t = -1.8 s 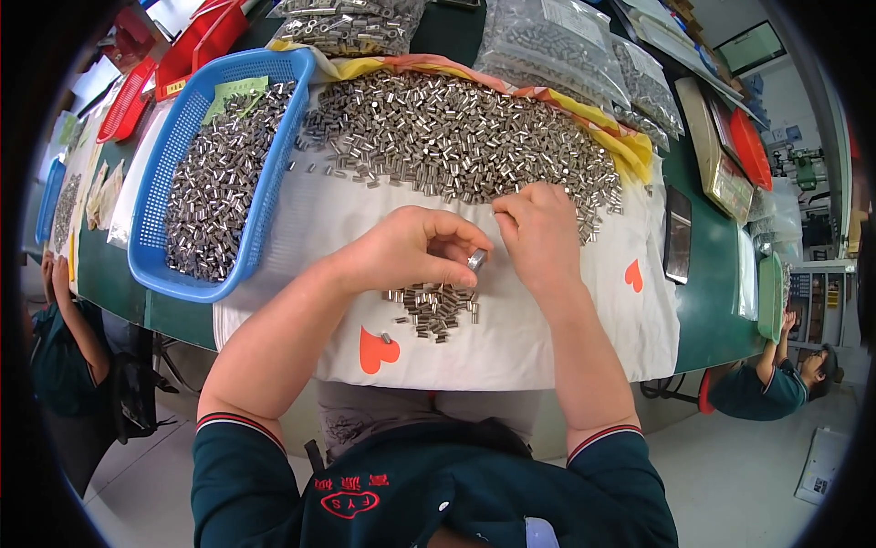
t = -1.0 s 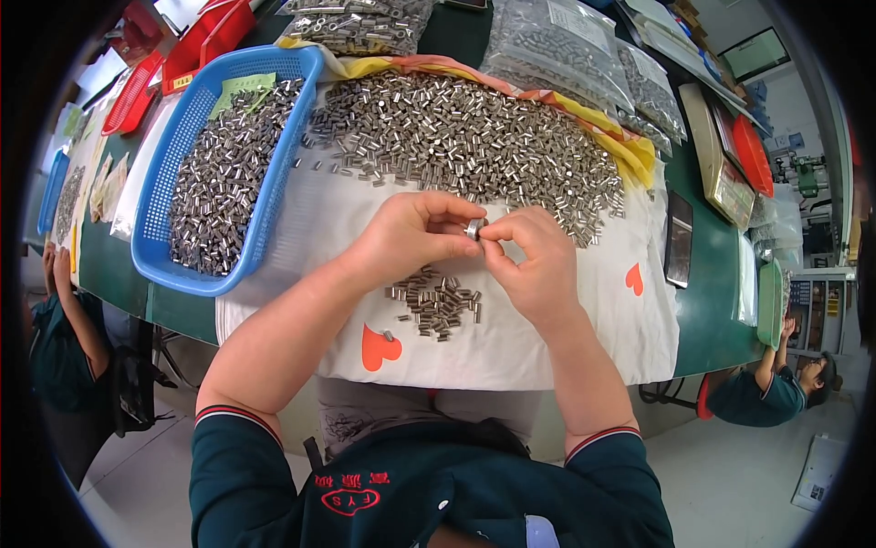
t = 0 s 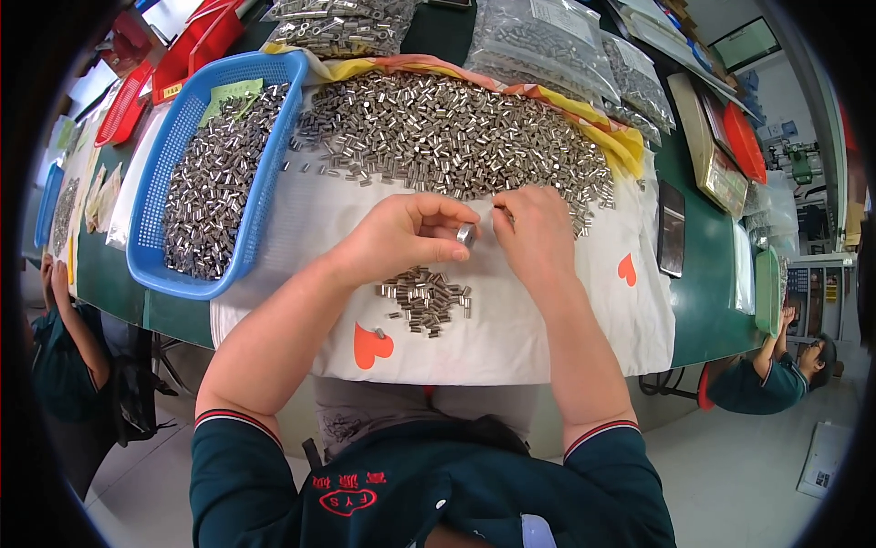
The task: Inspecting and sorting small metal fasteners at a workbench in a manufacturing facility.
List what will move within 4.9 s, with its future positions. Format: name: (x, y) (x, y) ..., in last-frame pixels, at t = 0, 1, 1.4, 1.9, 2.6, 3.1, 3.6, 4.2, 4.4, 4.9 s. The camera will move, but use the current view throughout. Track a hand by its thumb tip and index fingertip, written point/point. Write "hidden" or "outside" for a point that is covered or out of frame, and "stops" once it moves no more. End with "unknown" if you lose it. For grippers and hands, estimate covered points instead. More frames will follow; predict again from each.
silver metal ring gauge: (465, 234) (461, 223) (472, 271) (465, 224) (461, 229) (469, 254) (462, 227) (465, 230) (466, 244) (469, 243)
small cylindrical metal fastener: (494, 212) (466, 227) hidden hidden hidden hidden hidden hidden hidden hidden
small cylindrical metal fastener: hidden hidden (503, 207) (487, 216) (468, 233) hidden hidden hidden hidden hidden
small cylindrical metal fastener: hidden hidden hidden hidden hidden (514, 212) (495, 218) (472, 235) hidden hidden
left hand: (464, 255)/(475, 224) (458, 243)/(465, 214) (465, 289)/(478, 256) (462, 249)/(470, 217) (462, 249)/(468, 218) (459, 275)/(475, 244) (460, 247)/(469, 216) (463, 249)/(470, 220) (464, 265)/(472, 234) (464, 264)/(475, 234)
right hand: (500, 212)/(499, 205) (478, 237)/(479, 228) (515, 222)/(514, 212) (497, 222)/(496, 215) (483, 238)/(483, 228) (521, 221)/(524, 218) (504, 228)/(504, 226) (483, 241)/(485, 229) (501, 231)/(499, 222) (508, 219)/(509, 213)

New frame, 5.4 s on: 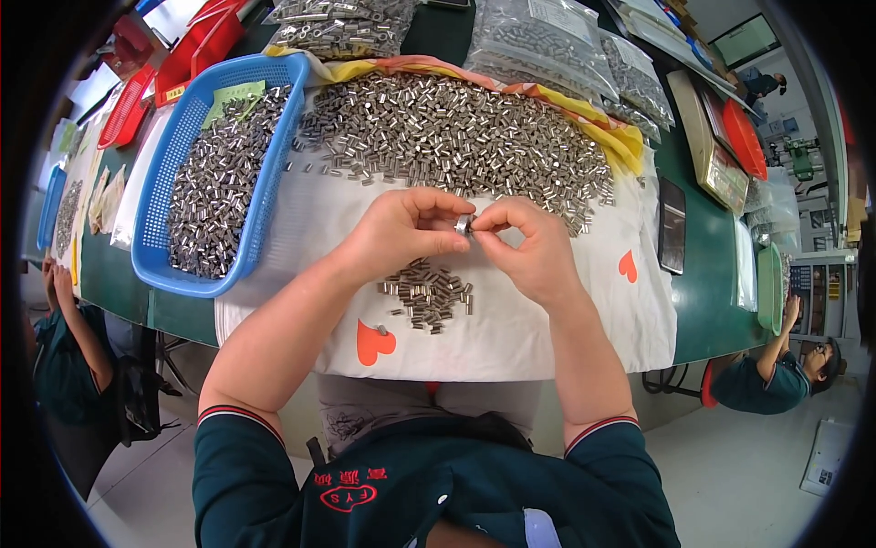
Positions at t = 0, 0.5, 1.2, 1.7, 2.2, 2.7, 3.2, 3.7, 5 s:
silver metal ring gauge: (463, 225) (461, 222) (475, 268) (470, 276) (466, 221) (467, 222) (473, 263) (461, 222) (462, 219)
small cylindrical metal fastener: hidden hidden hidden hidden (491, 206) (473, 226) hidden hidden hidden
small cylindrical metal fastener: hidden hidden hidden hidden hidden hidden (501, 218) (468, 225) hidden
left hand: (462, 242)/(469, 212) (458, 241)/(464, 214) (468, 291)/(480, 257) (464, 300)/(478, 270) (463, 242)/(472, 212) (464, 240)/(468, 211) (463, 281)/(478, 253) (460, 240)/(469, 207) (460, 238)/(468, 207)
right hand: (482, 235)/(484, 227) (479, 237)/(485, 233) (492, 200)/(492, 182) (498, 202)/(496, 196) (498, 215)/(497, 209) (478, 232)/(482, 223) (511, 221)/(514, 215) (482, 233)/(483, 224) (488, 229)/(486, 223)

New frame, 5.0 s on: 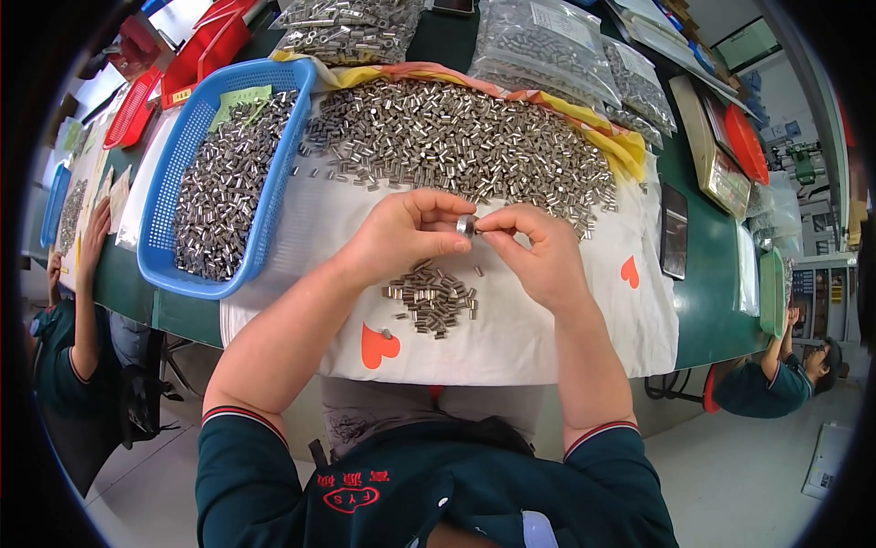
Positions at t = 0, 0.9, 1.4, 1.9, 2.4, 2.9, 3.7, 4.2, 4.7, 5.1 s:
silver metal ring gauge: (465, 225) (470, 255) (471, 274) (464, 227) (469, 233) (480, 277) (466, 226) (464, 225) (472, 259) (465, 231)
small cylindrical metal fastener: hidden hidden (504, 208) (489, 221) (474, 237) hidden hidden hidden hidden hidden
small cylindrical metal fastener: hidden hidden hidden hidden hidden (490, 200) (472, 228) (470, 229) hidden hidden
small cylindrical metal fastener: hidden hidden hidden hidden hidden hidden hidden hidden (520, 213) (501, 220)
left hand: (463, 243)/(471, 213) (466, 273)/(477, 242) (467, 291)/(481, 260) (465, 245)/(473, 216) (466, 249)/(470, 223) (474, 295)/(487, 264) (463, 243)/(470, 214) (462, 241)/(468, 212) (466, 279)/(479, 247) (462, 251)/(473, 219)
right hand: (491, 234)/(489, 228) (502, 251)/(498, 248) (515, 213)/(515, 213) (497, 229)/(498, 223) (483, 242)/(485, 235) (495, 212)/(497, 203) (483, 235)/(482, 228) (481, 236)/(485, 229) (530, 221)/(529, 211) (513, 225)/(512, 221)

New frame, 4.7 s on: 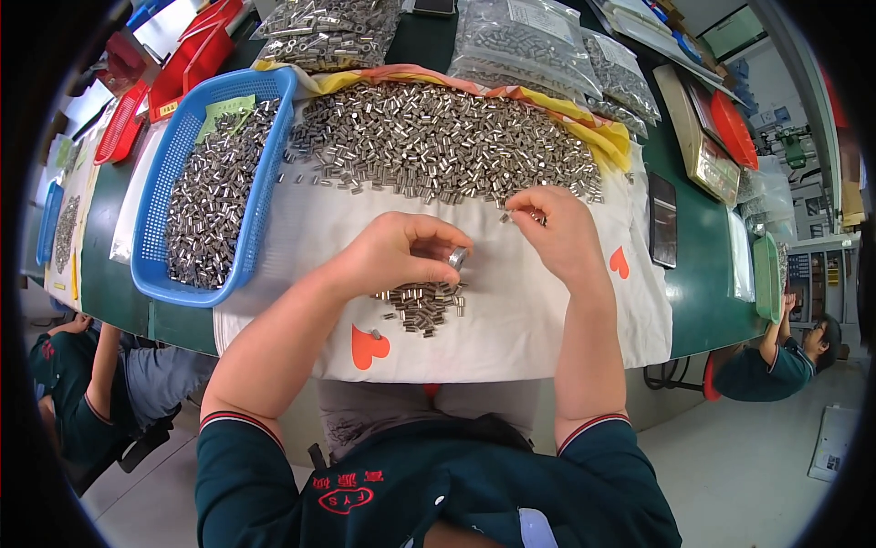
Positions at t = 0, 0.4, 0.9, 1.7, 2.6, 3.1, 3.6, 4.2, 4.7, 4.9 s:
silver metal ring gauge: (457, 258) (449, 229) (451, 222) (459, 236) (480, 247) (486, 236) (490, 238) (467, 272) (462, 272) (460, 271)
small cylindrical metal fastener: (504, 210) (485, 217) (458, 226) (466, 236) hidden hidden hidden hidden hidden hidden
left hand: (452, 277)/(464, 245) (447, 249)/(457, 218) (448, 241)/(456, 212) (452, 252)/(463, 222) (476, 273)/(486, 237) (483, 263)/(492, 227) (479, 265)/(489, 229) (455, 294)/(470, 265) stops
right hand: (515, 217)/(512, 207) (498, 222)/(496, 217) (470, 233)/(470, 227) (471, 239)/(473, 230) (559, 255)/(556, 247) (602, 367)/(597, 368) (605, 420)/(602, 427) (466, 206)/(460, 193) (463, 210)/(460, 201) (447, 206)/(440, 198)

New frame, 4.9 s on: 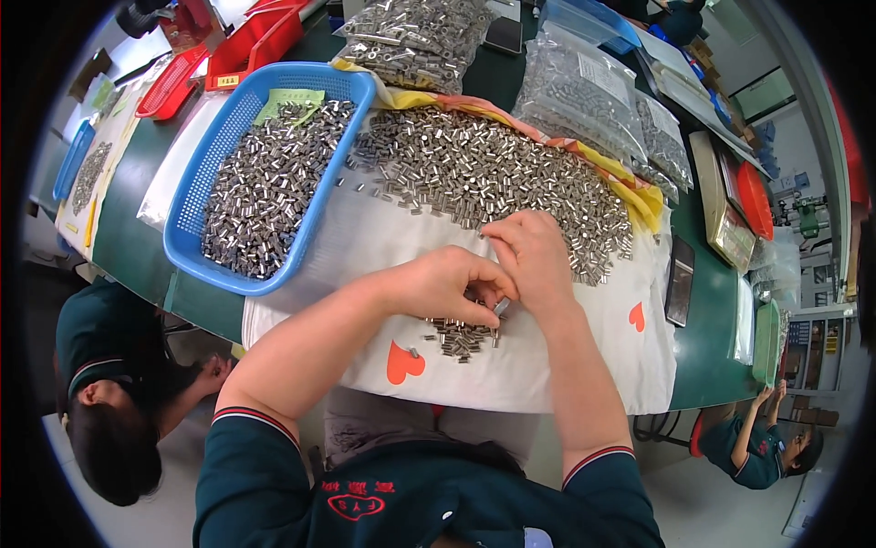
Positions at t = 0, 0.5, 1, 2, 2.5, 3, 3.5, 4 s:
silver metal ring gauge: (502, 306) (503, 292) (504, 278) (499, 255) (503, 308) (498, 257) stops
small cylindrical metal fastener: (483, 234) (509, 234) (535, 233) (508, 254) hidden hidden hidden hidden
small cylindrical metal fastener: hidden hidden hidden hidden (529, 245) (518, 251) (505, 258) (504, 260)
left hand: (490, 323)/(507, 301) (498, 324)/(514, 302) (500, 306)/(514, 280) (494, 271)/(502, 243) (493, 323)/(511, 297) (493, 273)/(505, 245) stops
right hand: (498, 242)/(493, 234) (499, 241)/(492, 233) (534, 237)/(538, 234) (511, 265)/(514, 256) (528, 259)/(527, 253) (513, 260)/(514, 254) (513, 266)/(513, 257) (510, 267)/(517, 264)

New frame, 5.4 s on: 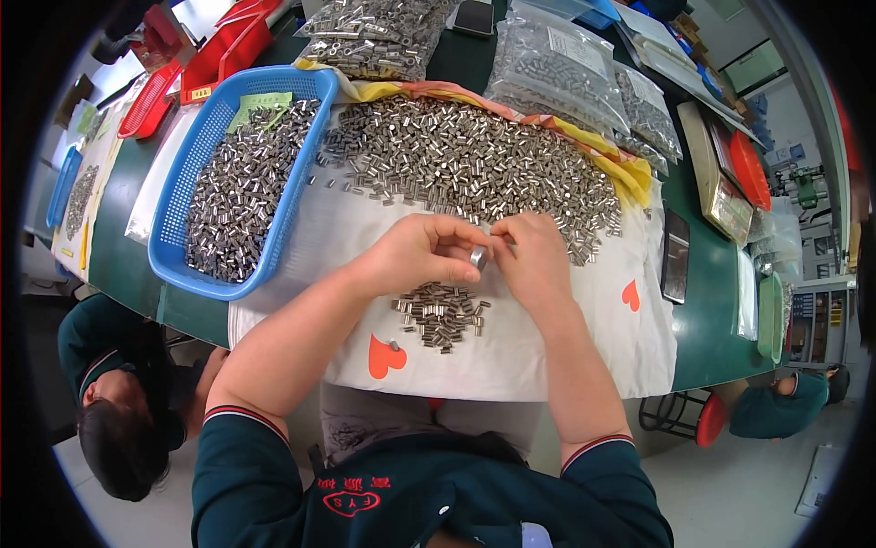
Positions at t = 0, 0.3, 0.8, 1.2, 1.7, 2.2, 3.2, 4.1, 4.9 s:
silver metal ring gauge: (478, 258) (475, 236) (466, 243) (467, 254) (473, 296) (473, 296) (472, 235) (482, 276) (484, 307)
small cylindrical metal fastener: hidden (482, 238) (474, 247) (475, 255) hidden hidden hidden hidden hidden
left hand: (473, 281)/(489, 250) (471, 253)/(480, 223) (464, 261)/(468, 231) (467, 272)/(476, 244) (465, 312)/(481, 283) (465, 314)/(482, 285) (470, 255)/(478, 224) (476, 294)/(490, 263) (472, 326)/(489, 294)
right hand: (499, 238)/(500, 234) (491, 248)/(490, 239) (483, 253)/(489, 252) (485, 262)/(486, 250) (476, 232)/(478, 224) (485, 237)/(486, 230) (488, 249)/(489, 241) (513, 227)/(515, 225) (499, 233)/(500, 232)

